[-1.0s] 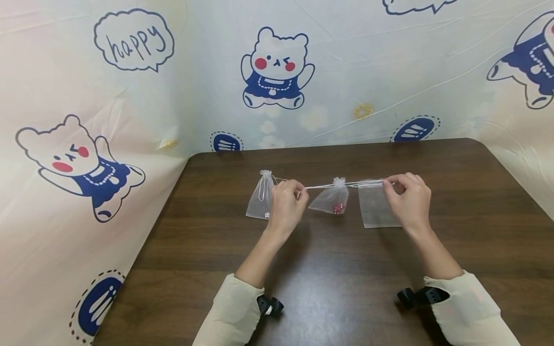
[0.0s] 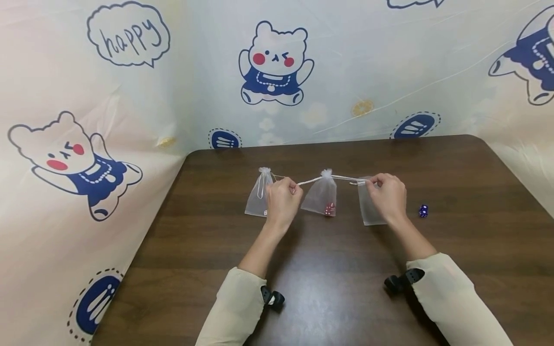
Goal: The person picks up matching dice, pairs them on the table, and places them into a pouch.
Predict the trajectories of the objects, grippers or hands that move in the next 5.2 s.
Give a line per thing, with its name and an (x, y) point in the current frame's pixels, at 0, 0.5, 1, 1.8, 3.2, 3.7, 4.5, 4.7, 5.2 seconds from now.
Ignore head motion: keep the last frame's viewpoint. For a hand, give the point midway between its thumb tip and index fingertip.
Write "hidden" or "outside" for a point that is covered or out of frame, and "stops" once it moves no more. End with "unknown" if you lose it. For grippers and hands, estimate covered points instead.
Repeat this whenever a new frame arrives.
blue die: (422, 213) (422, 213) (422, 213) (422, 213) (423, 213) (423, 213) (426, 192) (422, 190) (400, 199)
left hand: (289, 188) (296, 189) (301, 182) (372, 183) unknown
right hand: (362, 182) (345, 191) (350, 191) (409, 186) (419, 211) (419, 215) (422, 194) (418, 193) (397, 203)

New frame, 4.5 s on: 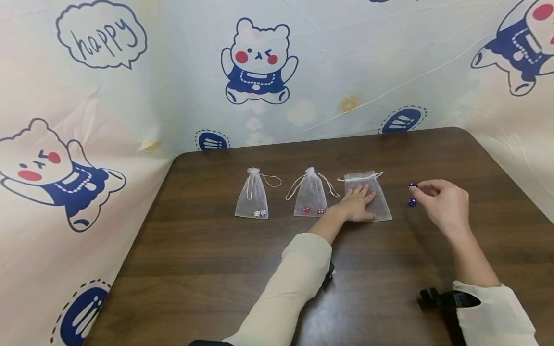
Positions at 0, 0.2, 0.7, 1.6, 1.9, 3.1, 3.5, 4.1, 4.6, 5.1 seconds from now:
blue die: (413, 186) (408, 186) (388, 195) (372, 228) (374, 234) stops
right hand: (409, 189) (404, 189) (385, 199) (367, 230) (368, 234) (377, 217) (398, 194) (408, 197) stops

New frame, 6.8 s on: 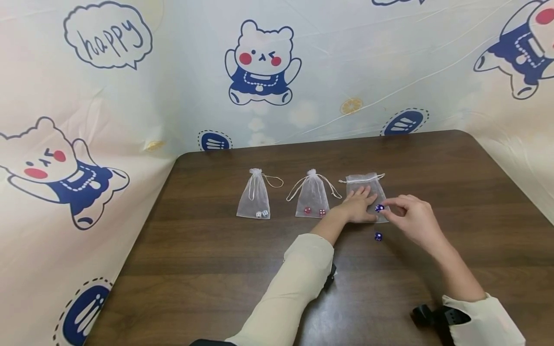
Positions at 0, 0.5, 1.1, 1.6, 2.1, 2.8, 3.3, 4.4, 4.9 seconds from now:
sheer white drawstring pouch: (369, 198) (369, 198) (369, 198) (369, 198) (368, 198) (379, 190) (387, 196) (382, 208) (384, 206)
blue die: (380, 208) (370, 227) (369, 234) stops
right hand: (375, 210) (363, 227) (362, 234) (362, 236) (371, 227) (376, 216) (384, 202) (389, 195) (395, 198)

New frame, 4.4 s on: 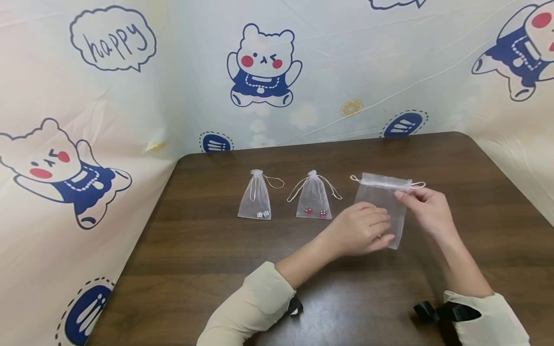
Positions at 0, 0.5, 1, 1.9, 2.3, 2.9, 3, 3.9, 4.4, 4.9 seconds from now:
sheer white drawstring pouch: (382, 208) (384, 205) (381, 204) (360, 193) (358, 195) (358, 196) (357, 196) (356, 198) (362, 202) (361, 202)
blue die: (378, 236) (378, 236) (378, 236) (378, 236) (378, 236) (383, 223) (387, 214) (414, 184) (390, 180) (373, 187)
left hand: (384, 227) (364, 185) (359, 196) (345, 187) (344, 187) (342, 188) (342, 188) (341, 188) (346, 191) (348, 190)
right hand: (389, 195) (395, 198) (388, 201) (372, 230) (372, 237) (378, 224) (381, 217) (412, 185) (388, 182) (368, 187)

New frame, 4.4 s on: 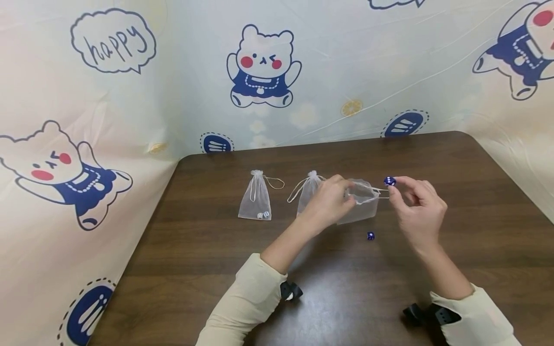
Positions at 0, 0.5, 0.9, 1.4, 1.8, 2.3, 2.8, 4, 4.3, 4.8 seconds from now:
sheer white drawstring pouch: (361, 203) (361, 203) (359, 193) (355, 190) (354, 190) (357, 191) (357, 191) (360, 198) stops
blue die: (390, 181) (372, 187) (360, 194) (346, 201) (346, 202) (348, 204) (348, 205) (349, 211) stops
blue die: (370, 235) (370, 235) (370, 235) (370, 235) (370, 235) (370, 235) (375, 224) (404, 176) (404, 174) (390, 178)
right hand: (387, 182) (368, 187) (374, 186) (374, 198) (365, 221) (363, 237) (369, 224) (402, 176) (403, 173) (388, 176)

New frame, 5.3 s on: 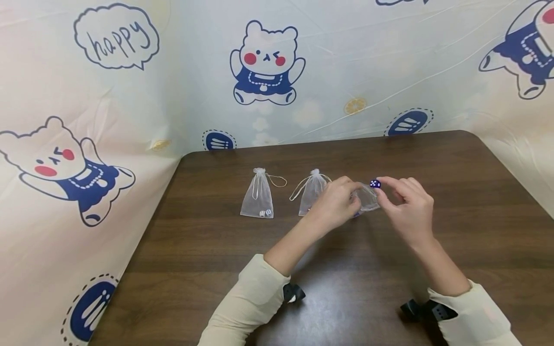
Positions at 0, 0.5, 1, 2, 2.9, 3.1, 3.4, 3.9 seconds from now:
blue die: (357, 213) (355, 215) hidden hidden (361, 227) (367, 224) (367, 209) (367, 213)
blue die: (375, 184) (366, 200) (357, 215) (353, 212) (369, 226) (376, 223) (375, 209) (374, 213)
left hand: (351, 192) (351, 191) (350, 190) (350, 189) (350, 183) (347, 185) (343, 185) (334, 184)
right hand: (370, 184) (366, 190) (372, 185) (378, 204) (398, 190) (404, 187) (413, 184) (421, 182)

